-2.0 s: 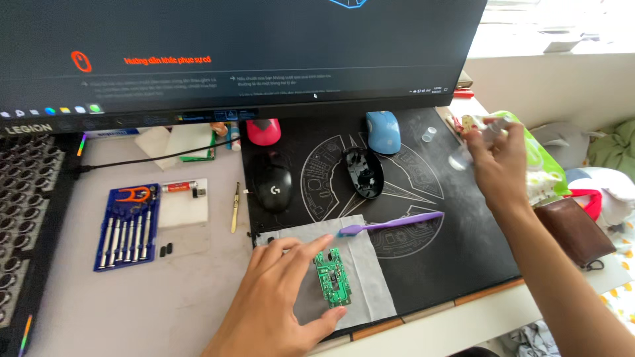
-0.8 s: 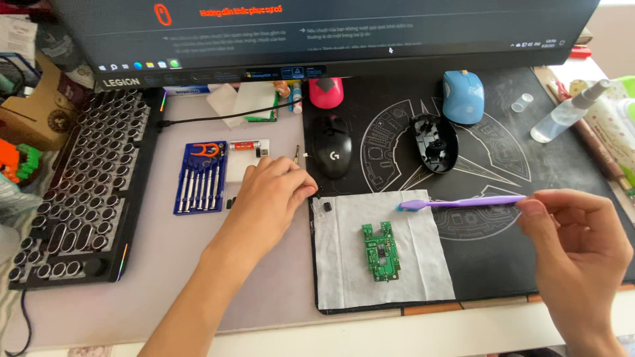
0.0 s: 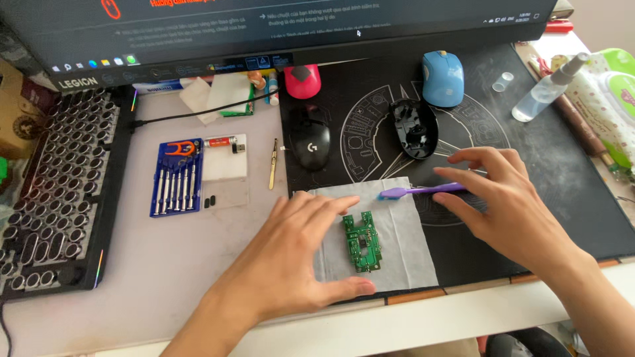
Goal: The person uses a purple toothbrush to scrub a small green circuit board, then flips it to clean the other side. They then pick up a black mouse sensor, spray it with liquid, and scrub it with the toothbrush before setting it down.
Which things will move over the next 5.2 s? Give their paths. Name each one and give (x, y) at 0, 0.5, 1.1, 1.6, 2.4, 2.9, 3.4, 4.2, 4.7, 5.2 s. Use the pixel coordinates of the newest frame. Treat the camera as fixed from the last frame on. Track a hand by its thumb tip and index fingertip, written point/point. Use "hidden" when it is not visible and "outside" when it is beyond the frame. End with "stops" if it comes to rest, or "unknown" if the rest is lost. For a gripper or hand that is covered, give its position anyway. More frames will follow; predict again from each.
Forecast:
purple toothbrush: (429, 189) (437, 193) (424, 226) (444, 222) (444, 262) (418, 250) (405, 275) (401, 268) (397, 273) (427, 216)
small green circuit board: (362, 242) (363, 242) (365, 233) (362, 217) (329, 206) (341, 224) stops
left hand: (371, 291)/(355, 202) (369, 281)/(356, 217) (359, 273)/(368, 206) (366, 250)/(366, 184) (312, 227)/(339, 190) (326, 245)/(347, 212) (330, 238)/(349, 209) stops
right hand: (439, 201)/(435, 176) (447, 201)/(447, 192) (434, 242)/(423, 228) (420, 250)/(432, 228) (434, 274)/(418, 240) (403, 244)/(384, 223) (392, 260)/(366, 242) (405, 259)/(370, 238) (387, 270)/(363, 243) (411, 217)/(397, 186)

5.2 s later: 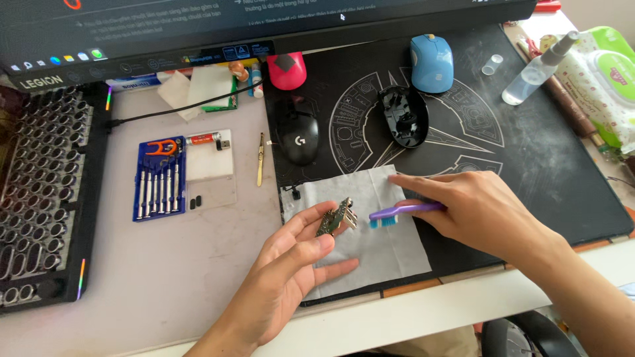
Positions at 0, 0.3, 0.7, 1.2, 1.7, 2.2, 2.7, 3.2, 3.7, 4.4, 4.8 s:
purple toothbrush: (422, 208) (463, 199) (412, 244) (409, 198) (395, 207) (391, 217) (396, 189) (392, 183) (402, 182) (396, 180) (404, 178)
small green circuit board: (336, 218) (359, 228) (369, 218) (364, 233) (360, 235) (353, 219) (359, 226) (352, 221) (352, 221) (347, 214) (349, 214)
left hand: (328, 239)/(342, 205) (372, 273)/(347, 184) (378, 267)/(368, 187) (362, 280)/(364, 200) (358, 279)/(363, 203) (360, 264)/(350, 187) (357, 269)/(357, 180) (349, 265)/(348, 183) (348, 265)/(348, 185) (347, 256)/(345, 180) (348, 259)/(343, 179)
right hand: (406, 209)/(390, 178) (465, 229)/(451, 175) (423, 249)/(424, 235) (409, 200)/(420, 195) (399, 204)/(406, 205) (393, 219)/(401, 210) (398, 188)/(412, 186) (392, 181)/(405, 179) (404, 184)/(414, 181) (397, 183)/(405, 181) (407, 178)/(416, 179)

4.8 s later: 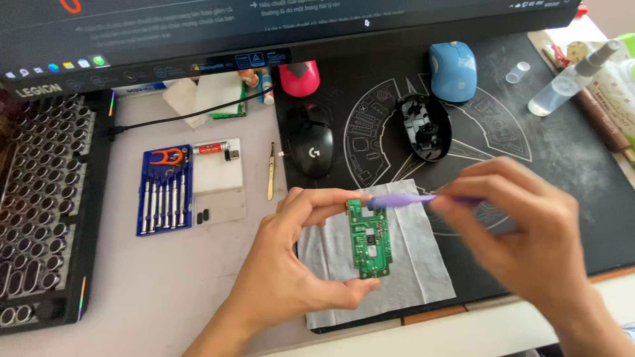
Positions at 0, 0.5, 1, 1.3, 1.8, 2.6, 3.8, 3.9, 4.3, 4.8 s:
purple toothbrush: (431, 198) (399, 223) (420, 213) (411, 217) (411, 205) (419, 209) (417, 240) (428, 235) (417, 238) (425, 233)
small green circuit board: (370, 238) (370, 247) (378, 255) (377, 255) (365, 241) (370, 245) (364, 246) (361, 243) (357, 242) (352, 239)
left hand: (369, 289)/(364, 199) (369, 297)/(369, 214) (375, 305)/(374, 220) (378, 304)/(370, 219) (369, 287)/(353, 214) (371, 294)/(357, 215) (369, 295)/(352, 218) (365, 290)/(345, 217) (363, 290)/(340, 205) (360, 286)/(334, 201)
right hand: (434, 198)/(444, 200) (398, 225)/(404, 221) (411, 214)/(422, 208) (405, 218)/(412, 214) (398, 206)/(411, 203) (416, 207)/(431, 207) (399, 255)/(424, 245) (417, 244)/(439, 238) (404, 246)/(425, 241) (412, 240)/(437, 237)

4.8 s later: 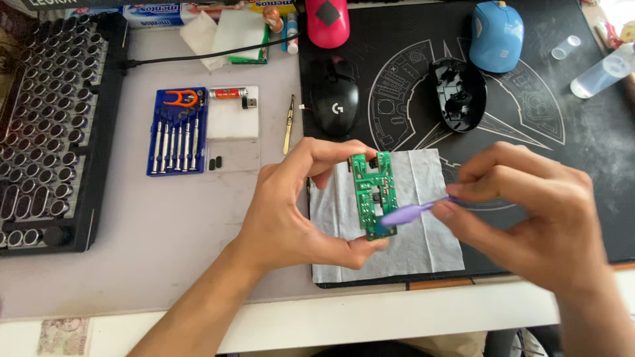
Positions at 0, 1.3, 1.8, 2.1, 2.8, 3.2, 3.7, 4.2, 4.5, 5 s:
purple toothbrush: (449, 199) (467, 183) (458, 186) (454, 181) (441, 188) (446, 169) (443, 183) (446, 177) (449, 164) (445, 184)
small green circuit board: (374, 195) (380, 198) (381, 200) (382, 201) (381, 208) (381, 213) (384, 220) (383, 220) (381, 208) (383, 216)
left hand: (376, 244)/(360, 153) (378, 244)/(367, 162) (378, 246)/(371, 165) (378, 247)/(370, 166) (374, 254)/(373, 174) (367, 256)/(376, 175) (376, 269)/(378, 181) (369, 268)/(382, 183) (374, 254)/(377, 168) (366, 262)/(378, 176)
right hand: (433, 205)/(460, 205) (448, 188)/(477, 187) (441, 193)/(468, 191) (440, 185)/(474, 190) (426, 198)/(455, 198) (438, 172)/(472, 183) (435, 186)/(465, 192) (436, 180)/(465, 186) (441, 168)/(467, 176) (435, 185)/(461, 187)

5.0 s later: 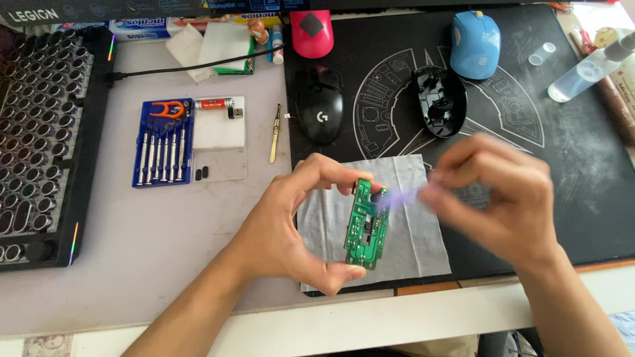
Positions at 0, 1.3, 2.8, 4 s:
small green circuit board: (367, 224) (360, 223) (359, 202) (358, 199)
left hand: (352, 270)/(361, 185) (348, 272)/(355, 184) (357, 247)/(352, 166) (356, 243)/(347, 162)
right hand: (418, 192)/(444, 193) (421, 194)/(446, 196) (410, 203)/(439, 206) (409, 194)/(439, 199)

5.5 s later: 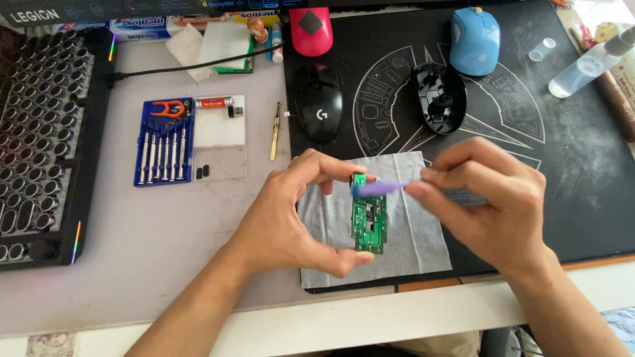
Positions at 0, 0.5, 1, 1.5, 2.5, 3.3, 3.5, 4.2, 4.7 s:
purple toothbrush: (417, 182) (408, 220) (426, 184) (406, 211) (417, 212) (446, 176) (446, 176) (422, 205) (419, 203)
small green circuit board: (369, 213) (372, 224) (376, 244) (375, 244) (360, 204) (361, 203) (361, 203) (361, 207) (363, 208)
left hand: (361, 258)/(360, 179) (363, 270)/(365, 188) (355, 281)/(378, 203) (356, 283)/(381, 204) (345, 248)/(362, 167) (362, 249)/(376, 162) (363, 249)/(375, 164) (358, 259)/(362, 170) (357, 259)/(364, 174)
right hand: (407, 186)/(435, 189) (399, 229)/(413, 218) (414, 187)/(440, 189) (397, 220)/(414, 213) (407, 224)/(423, 212) (438, 172)/(455, 173) (436, 174)/(453, 172) (412, 212)/(427, 205) (407, 210)/(431, 206)

